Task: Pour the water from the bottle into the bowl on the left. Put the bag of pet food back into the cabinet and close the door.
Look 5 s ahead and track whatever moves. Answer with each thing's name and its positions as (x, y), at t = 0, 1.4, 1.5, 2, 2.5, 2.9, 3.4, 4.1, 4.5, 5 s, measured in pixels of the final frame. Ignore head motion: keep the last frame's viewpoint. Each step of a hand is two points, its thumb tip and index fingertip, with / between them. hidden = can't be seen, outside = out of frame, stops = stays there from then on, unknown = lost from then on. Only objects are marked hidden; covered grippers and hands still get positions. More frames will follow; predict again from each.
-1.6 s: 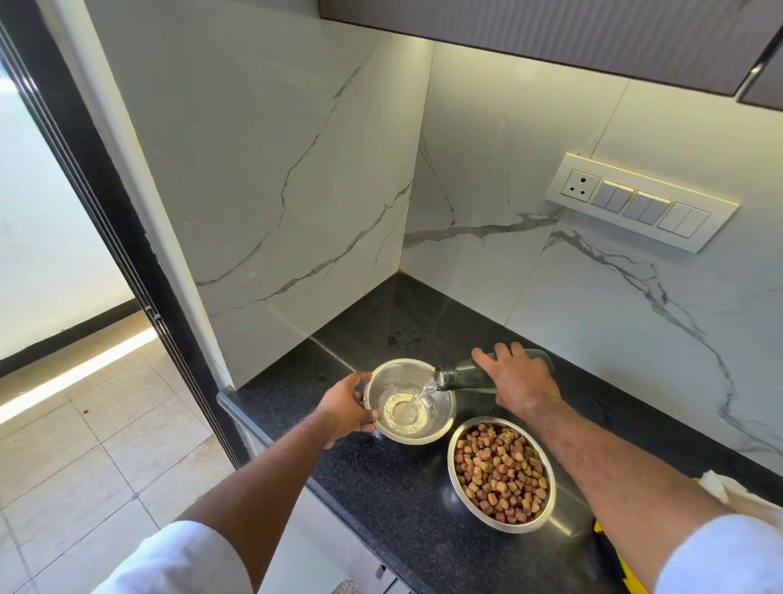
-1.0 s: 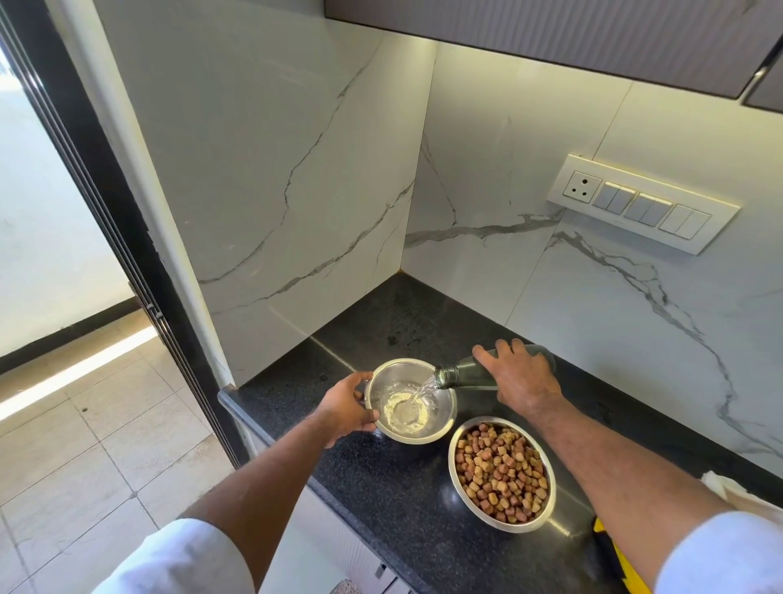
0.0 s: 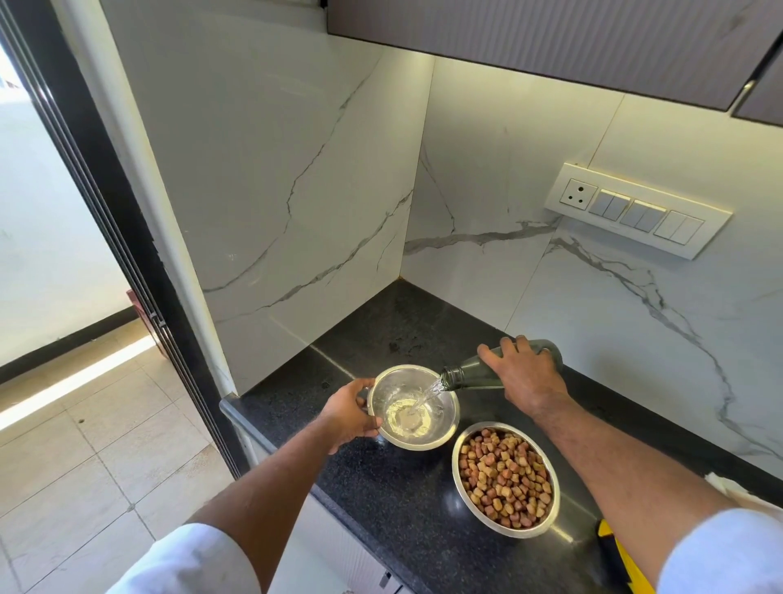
dark green bottle: (497, 367) (496, 361) (496, 361) (497, 360) (498, 360) (499, 359) (485, 369) (515, 361) stops
left hand: (379, 425)/(376, 385) (379, 428)/(374, 387) (378, 428)/(374, 386) (379, 427)/(376, 386) (380, 427)/(375, 386) (381, 426)/(376, 386) (379, 422)/(375, 386) (383, 381)/(382, 374) (386, 377)/(388, 374) (413, 354)/(406, 340)
right hand: (510, 394)/(484, 343) (509, 387)/(482, 338) (509, 387)/(482, 338) (511, 386)/(482, 336) (511, 386)/(482, 335) (512, 386)/(483, 335) (488, 397)/(492, 345) (484, 378)/(519, 350) (484, 377)/(520, 353) (502, 356)/(558, 339)

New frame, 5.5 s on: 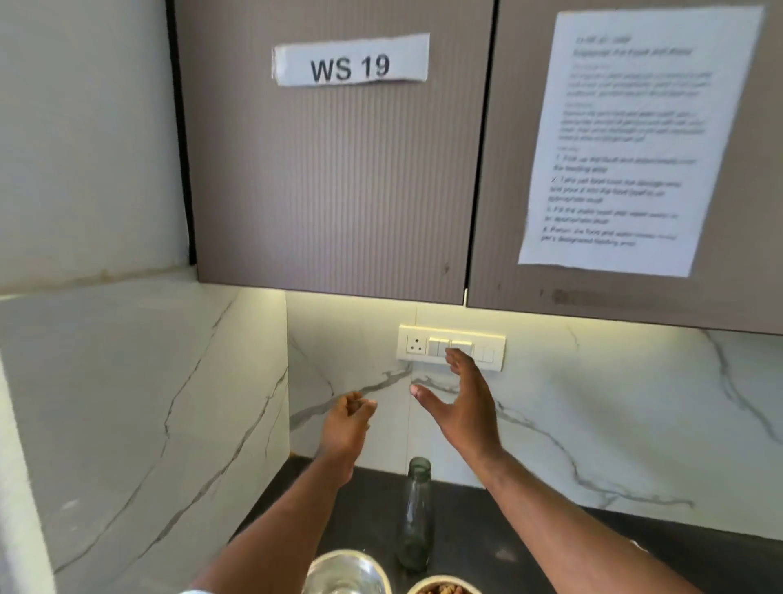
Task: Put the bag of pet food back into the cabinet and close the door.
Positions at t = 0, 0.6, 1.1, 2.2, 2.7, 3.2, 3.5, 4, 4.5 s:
yellow pet food bag: (622, 582) (622, 582) (622, 582) (622, 582) (622, 582) (622, 582) outside outside outside
brown cabinet door labeled WS 19: (333, 141) (325, 38) (309, 6) hidden outside stops
left hand: (375, 404)/(368, 400) (384, 303)/(395, 296) (365, 305)/(369, 299) (12, 398)/outside unknown
right hand: (412, 388)/(447, 351) (418, 306)/(452, 291) (431, 292)/(460, 276) outside outside outside outside outside outside

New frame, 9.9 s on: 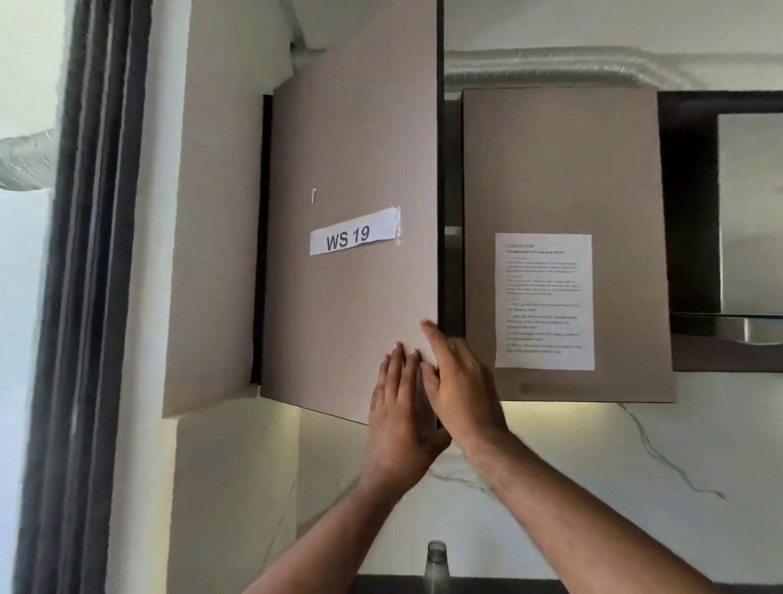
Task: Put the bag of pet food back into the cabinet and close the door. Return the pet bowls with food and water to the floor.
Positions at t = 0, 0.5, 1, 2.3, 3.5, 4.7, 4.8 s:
brown cabinet door labeled WS 19: (352, 220) (366, 239) (359, 243) (349, 379) hidden hidden hidden
left hand: (456, 420)/(411, 352) (442, 410)/(414, 361) (421, 400)/(397, 358) outside outside unknown
right hand: (420, 362)/(424, 320) (449, 372)/(456, 329) (448, 371)/(454, 328) outside outside outside outside

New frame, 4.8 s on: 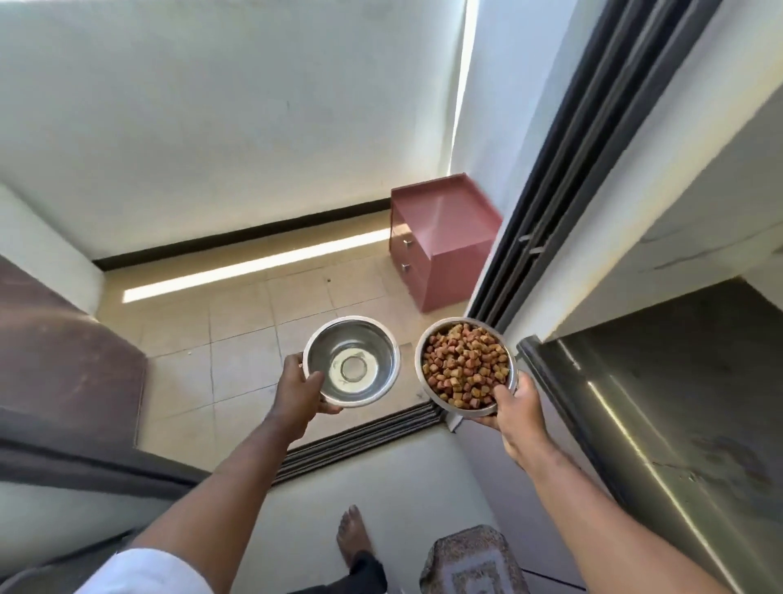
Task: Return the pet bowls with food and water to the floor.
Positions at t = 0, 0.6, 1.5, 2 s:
steel water bowl: (351, 360) (275, 353) (308, 384) (312, 390)
steel bowl of kibble: (465, 366) (359, 337) (357, 364) (354, 374)
left hand: (317, 379)/(313, 360) (252, 369)/(245, 359) (296, 395)/(288, 389) (301, 401)/(294, 393)
right hand: (498, 393)/(499, 369) (381, 351)/(384, 335) (370, 371)/(371, 362) (366, 379)/(367, 372)

